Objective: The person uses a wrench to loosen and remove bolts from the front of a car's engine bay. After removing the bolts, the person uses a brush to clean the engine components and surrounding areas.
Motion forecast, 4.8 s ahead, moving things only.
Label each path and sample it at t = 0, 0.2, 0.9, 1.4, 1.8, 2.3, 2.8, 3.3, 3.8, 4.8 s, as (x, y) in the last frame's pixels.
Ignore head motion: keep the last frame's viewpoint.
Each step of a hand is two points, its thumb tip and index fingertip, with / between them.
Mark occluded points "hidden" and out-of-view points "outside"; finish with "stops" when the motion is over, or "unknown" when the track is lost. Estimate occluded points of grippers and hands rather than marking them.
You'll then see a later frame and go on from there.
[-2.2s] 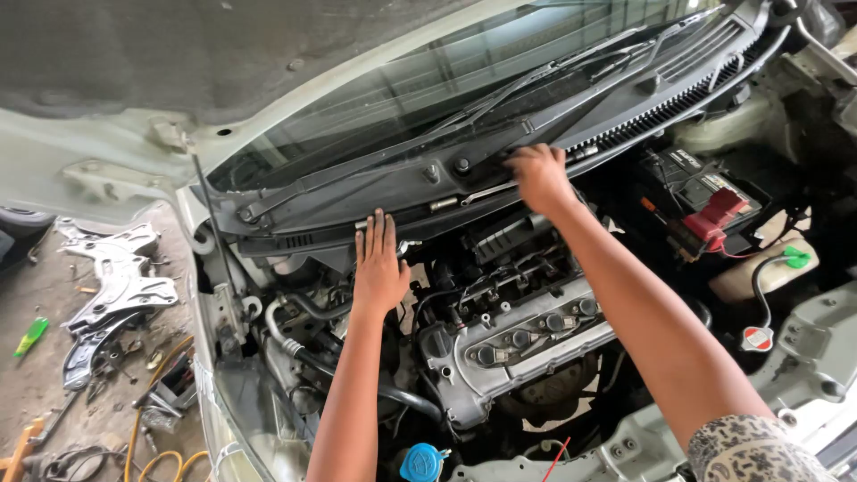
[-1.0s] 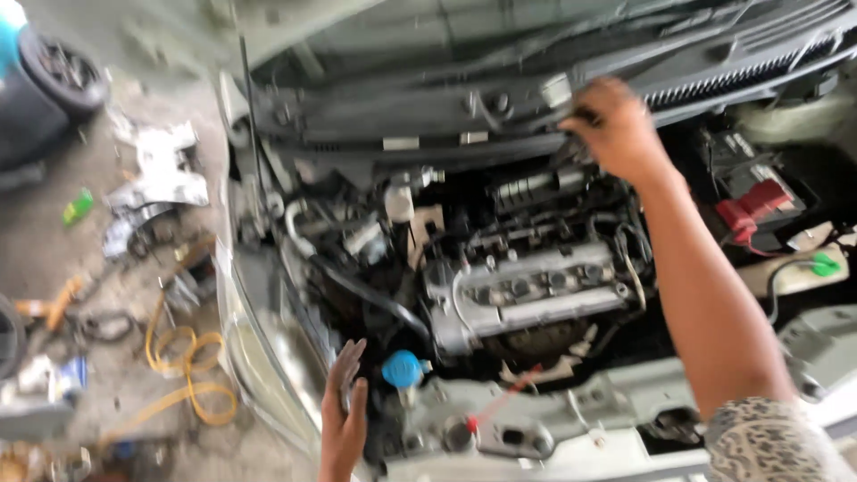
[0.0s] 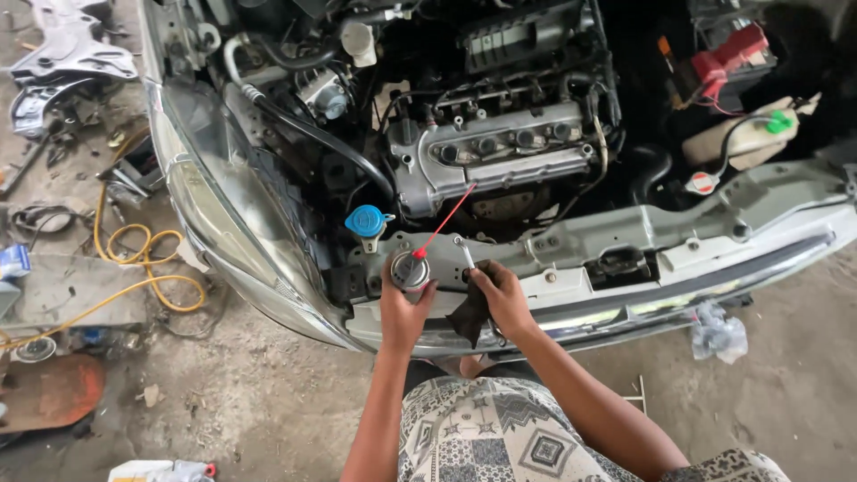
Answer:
silver offset ring wrench: (473, 269) (488, 279) (562, 302) (642, 311) (643, 310) (621, 324) (596, 291) (587, 289) (595, 304) (581, 297)
dark sheet of sandpaper: (470, 313) (476, 319) (543, 333) (561, 314) (591, 314) (572, 321) (557, 306) (563, 284) (572, 275) (568, 275)
left hand: (437, 281)/(392, 251) (438, 293)/(386, 262) (543, 346)/(533, 321) (562, 331)/(539, 311) (575, 329)/(568, 339) (548, 332)/(547, 317) (523, 305)/(520, 294) (557, 289)/(555, 285) (562, 283)/(561, 271) (558, 281)/(557, 275)
right hand: (475, 270)/(467, 273) (491, 282)/(485, 285) (554, 313)/(558, 319) (627, 292)/(629, 299) (619, 296)/(626, 303) (597, 325)/(598, 328) (581, 292)/(588, 304) (572, 298)/(576, 281) (595, 304)/(587, 304) (580, 298)/(573, 294)

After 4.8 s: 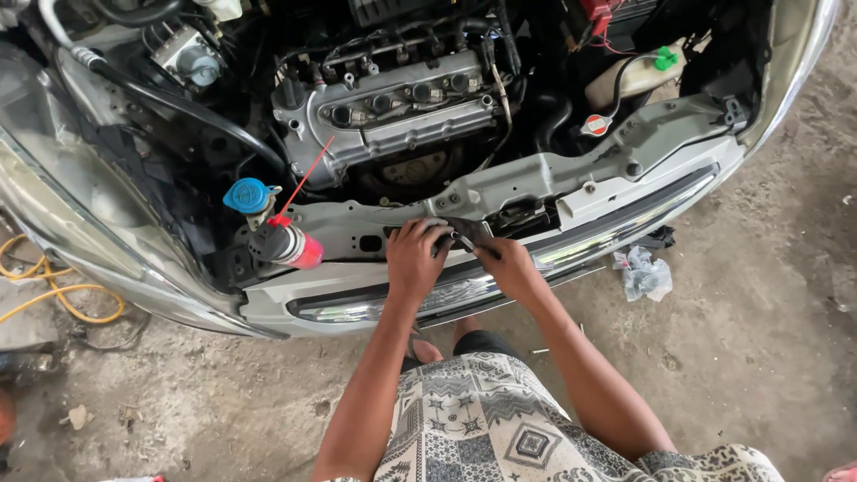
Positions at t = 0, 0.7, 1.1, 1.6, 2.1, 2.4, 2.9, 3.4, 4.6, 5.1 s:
silver offset ring wrench: (478, 250) (503, 221) (504, 218) (502, 254) (485, 262) (489, 251) (487, 247) (484, 239) (471, 269) (465, 284)
right hand: (476, 251)/(472, 248) (520, 206)/(525, 202) (522, 212)/(525, 205) (524, 274)/(501, 261) (489, 278)/(483, 229) (496, 257)/(485, 249) (490, 258)/(485, 253) (494, 240)/(484, 237) (475, 290)/(470, 282) (465, 308)/(458, 283)

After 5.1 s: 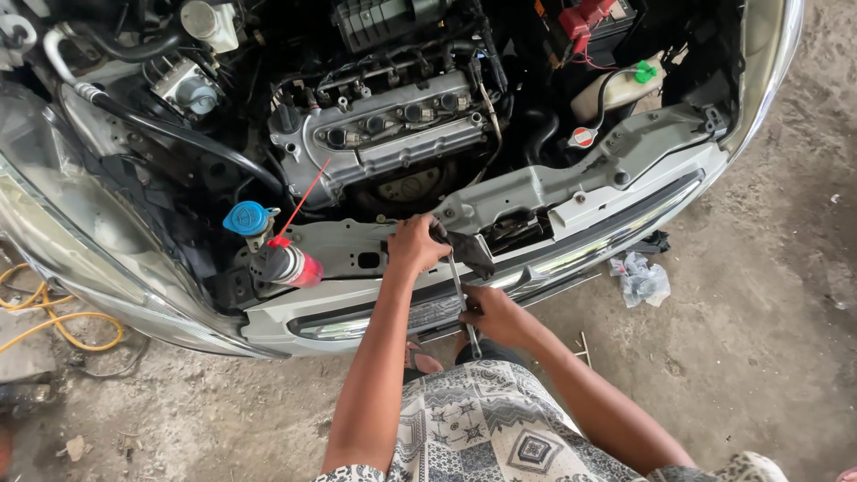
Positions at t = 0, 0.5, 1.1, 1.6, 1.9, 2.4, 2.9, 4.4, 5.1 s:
silver offset ring wrench: (462, 297) (462, 295) (478, 283) (478, 280) (478, 277) (479, 279) (484, 274) (487, 271) (459, 294)
right hand: (463, 321)/(455, 296) (461, 326)/(457, 313) (505, 322)/(493, 316) (503, 317)/(494, 306) (497, 311)/(496, 305) (473, 302)/(476, 275) (496, 302)/(492, 288) (504, 299)/(504, 286) (454, 342)/(460, 302)

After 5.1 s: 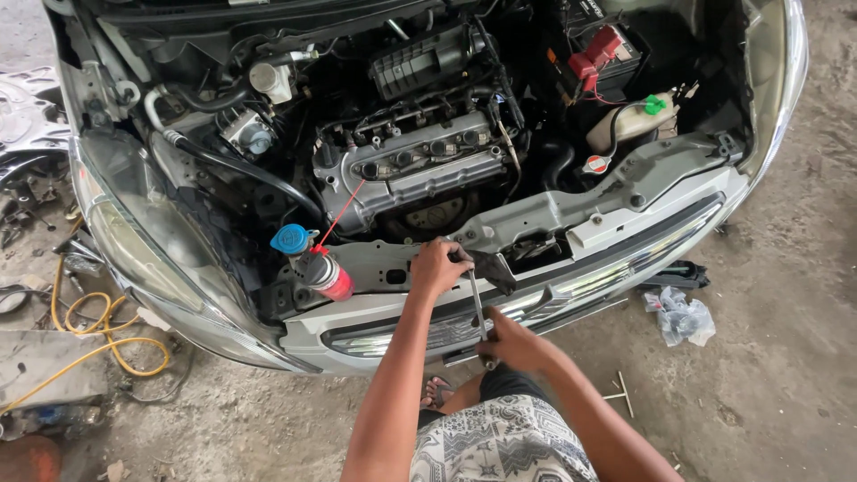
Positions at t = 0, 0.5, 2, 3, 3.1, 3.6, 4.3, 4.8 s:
silver offset ring wrench: (478, 308) (473, 310) (490, 297) (479, 308) (479, 308) (478, 307) (511, 283) (513, 279)
right hand: (474, 353)/(480, 317) (474, 351)/(470, 325) (504, 330)/(503, 322) (481, 347)/(478, 335) (479, 345)/(477, 337) (481, 347)/(481, 348) (532, 283)/(529, 280) (529, 283)/(530, 278)

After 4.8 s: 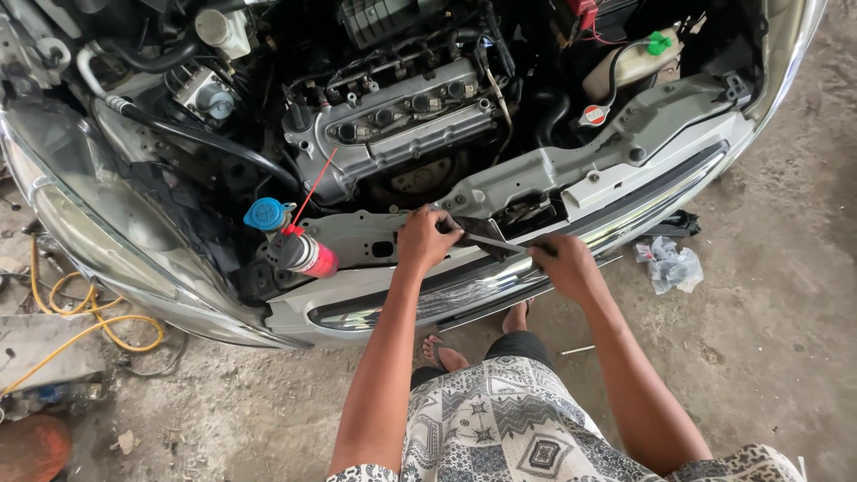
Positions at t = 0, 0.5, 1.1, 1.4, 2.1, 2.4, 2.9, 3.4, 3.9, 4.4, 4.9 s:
silver offset ring wrench: (510, 248) (511, 249) (505, 257) (477, 273) (501, 251) (476, 278) (479, 275) (483, 275) (486, 267) (499, 259) (499, 253)
right hand: (528, 251)/(528, 246) (531, 259)/(529, 255) (517, 267)/(518, 264) (482, 319)/(477, 307) (520, 263)/(521, 260) (484, 303)/(487, 300) (488, 296)/(493, 301) (485, 300)/(495, 315) (496, 302)/(498, 301) (510, 270)/(514, 276) (517, 271)/(519, 282)

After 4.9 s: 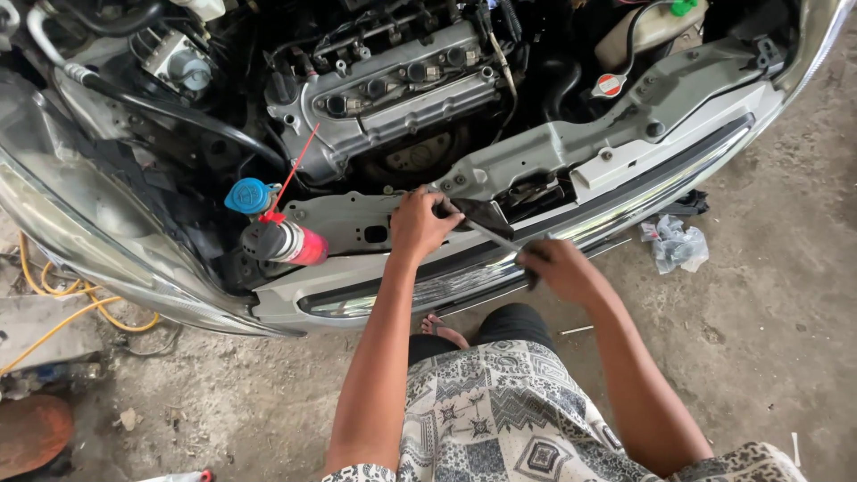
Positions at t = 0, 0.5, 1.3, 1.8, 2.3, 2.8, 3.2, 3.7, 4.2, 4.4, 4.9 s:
silver offset ring wrench: (501, 241) (499, 251) (469, 278) (477, 271) (481, 266) (483, 267) (470, 270) (485, 256) (515, 212) (498, 193) (475, 207)
dark sheet of sandpaper: (482, 217) (482, 220) (484, 222) (484, 222) (486, 219) (485, 223) (486, 222) (486, 217) (482, 197) (484, 198) (479, 185)
left hand: (456, 211)/(449, 215) (458, 215)/(453, 217) (459, 221)/(451, 223) (459, 219)/(452, 222) (460, 216)/(454, 220) (459, 219)/(453, 224) (462, 220)/(452, 221) (458, 214)/(453, 208) (453, 188)/(449, 186) (452, 185)/(445, 181) (451, 170)/(445, 175)
right hand: (521, 261)/(522, 272) (515, 267)/(510, 270) (468, 318)/(463, 318) (474, 310)/(478, 311) (489, 301)/(494, 307) (492, 305)/(493, 309) (464, 295)/(473, 306) (497, 279)/(491, 286) (525, 222)/(517, 225) (513, 192)/(508, 204) (497, 219)/(487, 209)

